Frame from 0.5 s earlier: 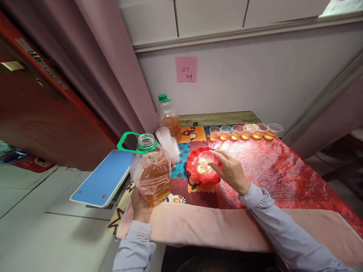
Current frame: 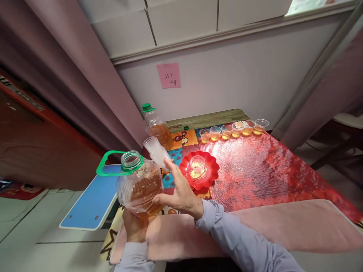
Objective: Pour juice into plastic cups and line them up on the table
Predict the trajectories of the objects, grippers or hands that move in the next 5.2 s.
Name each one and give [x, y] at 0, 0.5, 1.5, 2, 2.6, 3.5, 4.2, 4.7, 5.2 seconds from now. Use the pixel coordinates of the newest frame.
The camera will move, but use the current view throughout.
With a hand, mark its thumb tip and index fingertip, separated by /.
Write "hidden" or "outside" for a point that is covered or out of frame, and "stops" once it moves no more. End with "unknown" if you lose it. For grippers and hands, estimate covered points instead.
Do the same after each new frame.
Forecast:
open juice bottle with pink label and green handle: [140, 186] [159, 182] [158, 184] [149, 195] [153, 192] [154, 191] stops
left hand: [134, 195]/[141, 185] [136, 193]/[139, 186] [133, 193]/[140, 186] [115, 202]/[125, 194] [119, 201]/[128, 192] [120, 195]/[128, 185] [120, 196]/[129, 184] unknown
right hand: [149, 204]/[163, 160] [168, 195]/[173, 156] [176, 183]/[179, 163] [175, 180]/[175, 164] [180, 174]/[175, 164] [183, 170]/[176, 161] stops

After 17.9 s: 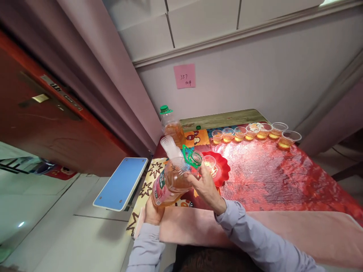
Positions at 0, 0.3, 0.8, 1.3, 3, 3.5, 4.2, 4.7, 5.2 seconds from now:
left hand: [156, 186]/[159, 180] [151, 186]/[159, 180] [138, 194]/[146, 185] [141, 190]/[149, 181] [140, 185]/[149, 181] stops
right hand: [184, 172]/[189, 164] [181, 173]/[186, 161] [192, 168]/[188, 163] [194, 163]/[189, 163] stops

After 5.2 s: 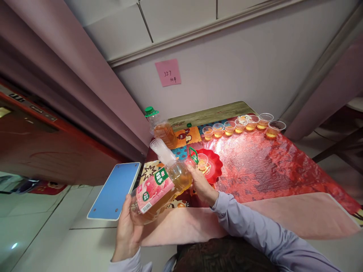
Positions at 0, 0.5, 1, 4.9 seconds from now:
left hand: [132, 195]/[141, 189] [132, 196]/[142, 190] [138, 195]/[144, 186] [165, 210]/[144, 195]
right hand: [186, 164]/[179, 169] [186, 164]/[179, 169] [185, 163]/[182, 167] [177, 154]/[175, 154]

